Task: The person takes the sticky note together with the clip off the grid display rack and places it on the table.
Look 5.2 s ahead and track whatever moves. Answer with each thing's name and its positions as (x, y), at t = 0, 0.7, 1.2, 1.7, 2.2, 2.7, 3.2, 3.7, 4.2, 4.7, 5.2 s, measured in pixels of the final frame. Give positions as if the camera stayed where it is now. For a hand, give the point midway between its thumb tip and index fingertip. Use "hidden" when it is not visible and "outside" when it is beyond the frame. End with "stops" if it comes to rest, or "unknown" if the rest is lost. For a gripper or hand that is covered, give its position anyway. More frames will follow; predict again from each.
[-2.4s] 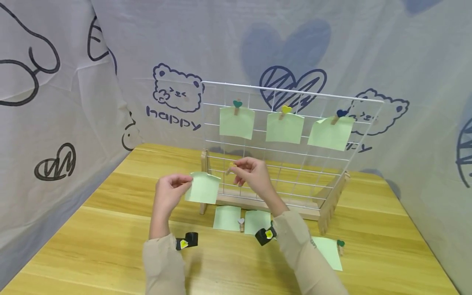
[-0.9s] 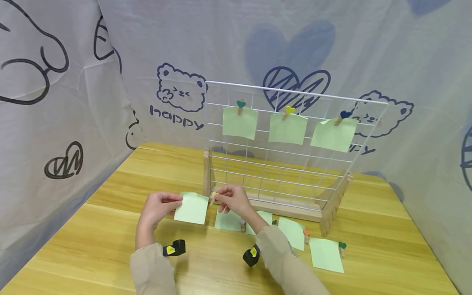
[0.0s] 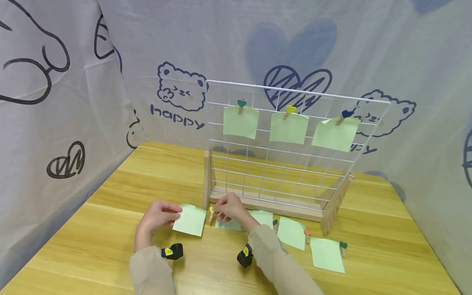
light green sticky note: (190, 220) (192, 223) (194, 223) (195, 222) (202, 221) stops
left hand: (183, 210) (184, 214) (184, 215) (183, 214) (185, 206) (195, 195) (206, 181) (214, 174) (222, 167) (227, 157) (229, 149)
right hand: (213, 207) (214, 211) (213, 212) (212, 213) (215, 210) (222, 203) (228, 189) (229, 180) (235, 168) (239, 156) (245, 138)

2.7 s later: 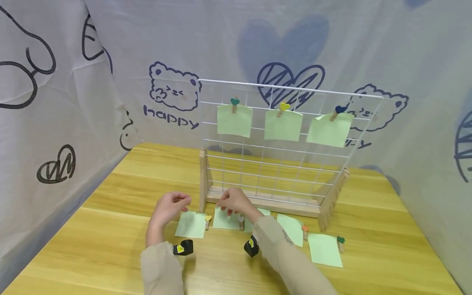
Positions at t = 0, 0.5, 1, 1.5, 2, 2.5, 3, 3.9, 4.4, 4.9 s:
left hand: (191, 196) (202, 181) (210, 174) (217, 166) (222, 157) (224, 148) (223, 137) (222, 122) stops
right hand: (219, 202) (225, 188) (225, 179) (230, 168) (234, 155) (240, 137) (237, 124) (232, 106) (230, 104) (231, 102)

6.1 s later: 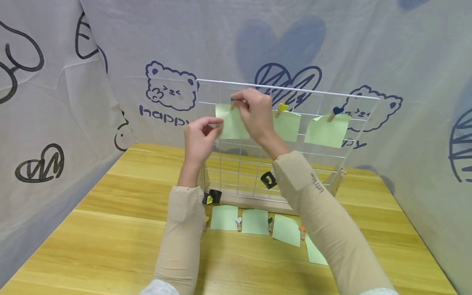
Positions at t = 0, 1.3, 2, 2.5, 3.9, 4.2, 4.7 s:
light green sticky note: (232, 123) (230, 138) (230, 155) (231, 168) (225, 209) (221, 221) (216, 228)
teal heart clip: (233, 103) (247, 122) (249, 149) (255, 166) (249, 205) (247, 213) (242, 223)
left hand: (221, 126) (217, 141) (214, 154) (216, 166) (212, 203) (209, 212) (206, 219)
right hand: (232, 100) (248, 122) (250, 147) (253, 164) (248, 199) (247, 205) (243, 213)

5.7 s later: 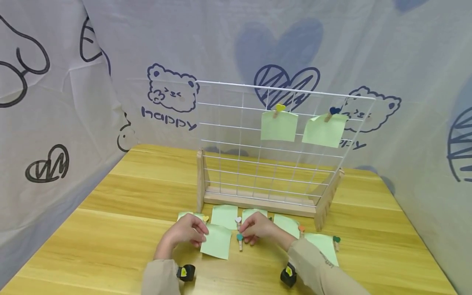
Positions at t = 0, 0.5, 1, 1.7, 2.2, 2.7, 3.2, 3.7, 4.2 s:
light green sticky note: (216, 242) (220, 243) (222, 244) stops
left hand: (207, 232) (208, 233) (209, 233) (220, 216) (231, 207) (242, 194) (247, 182) (257, 170) (263, 155)
right hand: (239, 229) (240, 231) (240, 229) (245, 216) (256, 201) (262, 187) (269, 172) (276, 157) (279, 137)

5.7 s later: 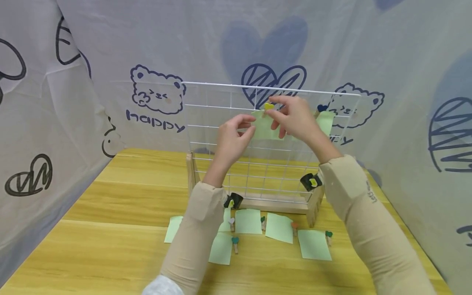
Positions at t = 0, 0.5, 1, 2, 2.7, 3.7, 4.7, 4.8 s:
light green sticky note: (265, 127) (265, 128) (266, 129) (267, 128) (270, 130) (268, 147) (267, 174) (266, 177)
bright yellow heart clip: (268, 107) (267, 108) (267, 108) (269, 106) (286, 102) (293, 128) (294, 157) (294, 159)
left hand: (253, 124) (253, 127) (253, 129) (253, 131) (252, 132) (252, 149) (251, 173) (251, 175)
right hand: (264, 108) (262, 108) (262, 110) (266, 109) (283, 104) (288, 129) (289, 153) (289, 155)

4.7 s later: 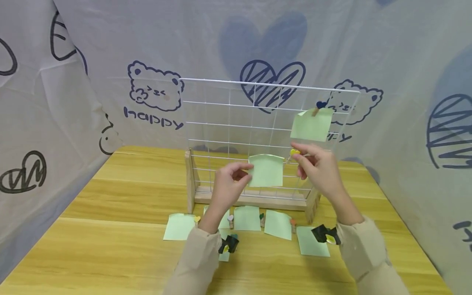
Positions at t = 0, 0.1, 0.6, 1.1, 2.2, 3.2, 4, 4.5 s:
light green sticky note: (266, 171) (265, 174) (263, 183) (263, 195) (259, 217) (256, 240) (257, 248) (258, 250)
bright yellow heart clip: (293, 154) (292, 156) (296, 170) (294, 182) (286, 215) (279, 241) (278, 246) (278, 248)
left hand: (250, 170) (250, 173) (248, 183) (248, 191) (246, 211) (246, 231) (246, 239) (245, 243)
right hand: (287, 150) (288, 153) (292, 168) (290, 179) (284, 209) (277, 233) (275, 238) (276, 239)

